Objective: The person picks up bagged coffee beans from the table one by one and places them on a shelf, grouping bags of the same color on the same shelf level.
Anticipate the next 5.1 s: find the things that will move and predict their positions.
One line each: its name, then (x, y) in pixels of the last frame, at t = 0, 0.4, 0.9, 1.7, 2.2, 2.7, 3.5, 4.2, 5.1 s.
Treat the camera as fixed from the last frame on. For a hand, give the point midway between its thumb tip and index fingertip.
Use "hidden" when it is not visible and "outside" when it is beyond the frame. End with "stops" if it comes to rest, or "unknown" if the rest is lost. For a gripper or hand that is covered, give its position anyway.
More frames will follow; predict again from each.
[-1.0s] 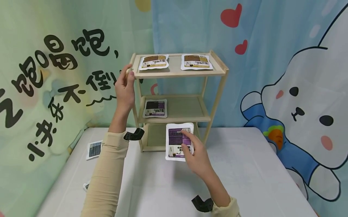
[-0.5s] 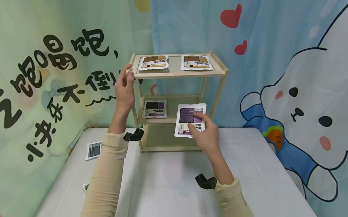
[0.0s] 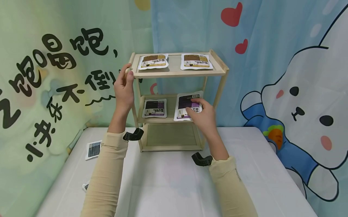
left hand: (146, 71) (146, 72) (145, 72) (146, 71) (145, 72) (146, 72) (145, 72) (145, 72) (133, 84)
right hand: (199, 104) (197, 99) (198, 99) (200, 101) (201, 102) (204, 104) (209, 92) (233, 60) (229, 65)

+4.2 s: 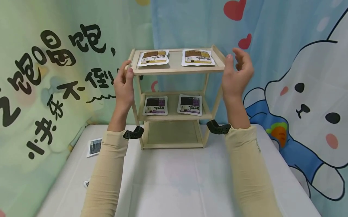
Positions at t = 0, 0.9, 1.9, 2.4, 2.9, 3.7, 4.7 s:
blue-gray-label coffee bag: (97, 146) (97, 146) (99, 145) (100, 145) (111, 145) (115, 144) (144, 162)
left hand: (145, 69) (133, 81) (108, 145) (111, 144) (123, 140) (131, 139) (159, 157)
right hand: (237, 56) (232, 62) stops

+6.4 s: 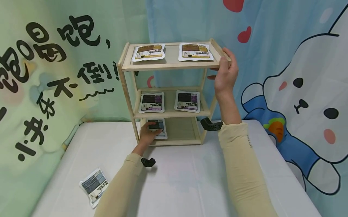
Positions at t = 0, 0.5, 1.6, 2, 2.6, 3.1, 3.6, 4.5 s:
blue-gray-label coffee bag: (95, 187) (95, 187) (95, 187) (95, 187) (95, 187) (94, 186) (101, 179) (135, 167)
left hand: (171, 126) (171, 126) (170, 134) (160, 143) (122, 162) (104, 183) (119, 172) (151, 159)

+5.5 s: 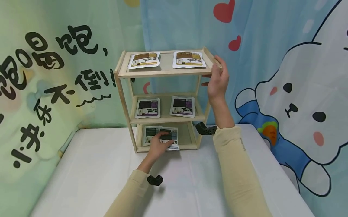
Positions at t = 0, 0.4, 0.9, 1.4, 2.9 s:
blue-gray-label coffee bag: (169, 138) (178, 133) (182, 134) stops
left hand: (182, 136) (191, 131) (195, 132) (195, 134) unknown

